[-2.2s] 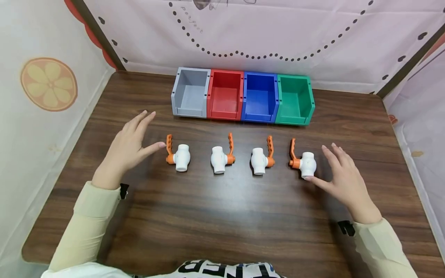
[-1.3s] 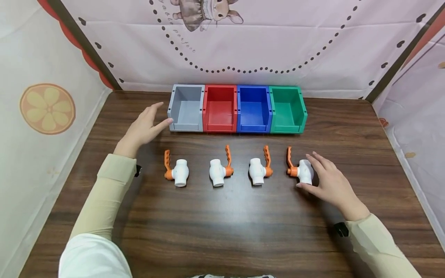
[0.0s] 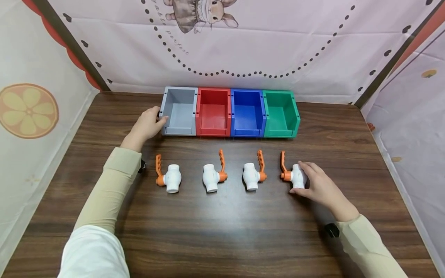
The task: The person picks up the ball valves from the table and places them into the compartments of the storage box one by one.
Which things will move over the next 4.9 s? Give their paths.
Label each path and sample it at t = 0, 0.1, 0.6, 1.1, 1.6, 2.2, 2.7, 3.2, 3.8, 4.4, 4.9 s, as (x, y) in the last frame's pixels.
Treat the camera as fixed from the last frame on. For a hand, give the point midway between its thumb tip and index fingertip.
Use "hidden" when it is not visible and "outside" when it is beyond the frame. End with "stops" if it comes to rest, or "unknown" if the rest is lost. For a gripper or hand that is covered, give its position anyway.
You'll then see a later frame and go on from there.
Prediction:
white ball valve with orange handle: (296, 176) (296, 176) (296, 174) (294, 153) (291, 141) (288, 131) (286, 121) (283, 116) (281, 116) stops
right hand: (294, 178) (294, 178) (295, 176) (292, 155) (290, 144) (287, 134) (285, 123) (281, 117) (278, 116) (277, 118) (276, 121)

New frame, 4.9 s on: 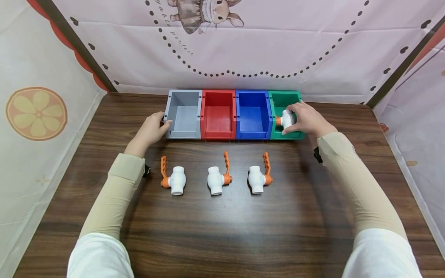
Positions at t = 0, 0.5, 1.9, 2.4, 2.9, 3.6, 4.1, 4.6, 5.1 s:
right hand: (283, 122) (282, 123) (281, 121) (278, 128) (270, 146) (256, 170) (252, 177) (251, 181) (251, 180)

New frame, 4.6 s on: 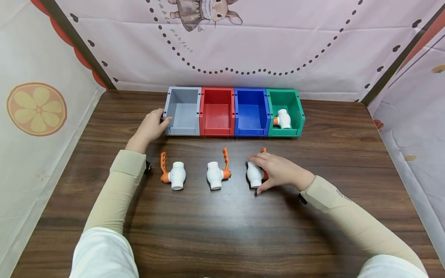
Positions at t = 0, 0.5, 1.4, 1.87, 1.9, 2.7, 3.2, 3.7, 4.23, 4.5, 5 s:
white ball valve with orange handle: (256, 175) (256, 174) (256, 173) (256, 165) (256, 164) (254, 152) (253, 142) (250, 135) (251, 130) (250, 126) (250, 120)
right hand: (249, 176) (249, 175) (249, 174) (249, 166) (249, 166) (247, 154) (247, 143) (244, 136) (244, 131) (243, 127) (242, 121)

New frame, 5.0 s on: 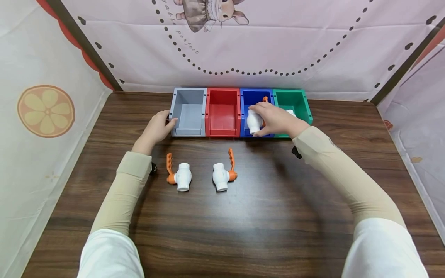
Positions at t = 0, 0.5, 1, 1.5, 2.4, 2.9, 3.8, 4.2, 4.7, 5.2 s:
right hand: (248, 122) (249, 116) (250, 114) (247, 118) (245, 119) (245, 119) (245, 119) (239, 127) (230, 142) (224, 155)

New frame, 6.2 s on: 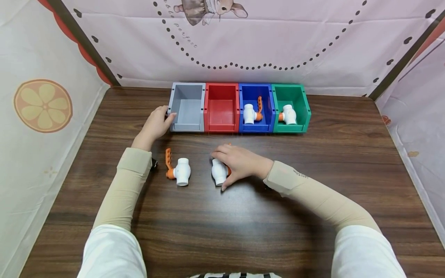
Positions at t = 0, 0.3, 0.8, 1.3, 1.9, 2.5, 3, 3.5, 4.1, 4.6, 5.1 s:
white ball valve with orange handle: (220, 171) (221, 171) (221, 170) (222, 161) (220, 147) (220, 136) (220, 123) (220, 112) stops
right hand: (213, 172) (214, 174) (214, 172) (216, 163) (212, 149) (211, 137) (213, 123) (213, 112) stops

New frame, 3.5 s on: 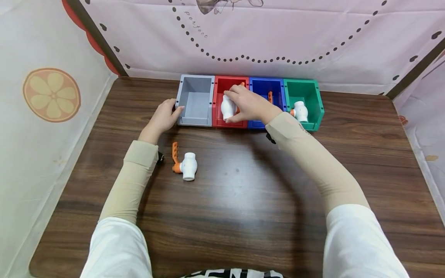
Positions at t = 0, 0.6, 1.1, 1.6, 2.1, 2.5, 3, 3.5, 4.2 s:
right hand: (222, 107) (222, 102) (221, 103) (220, 104) (219, 105) (219, 106) (218, 104) (217, 103) (209, 114)

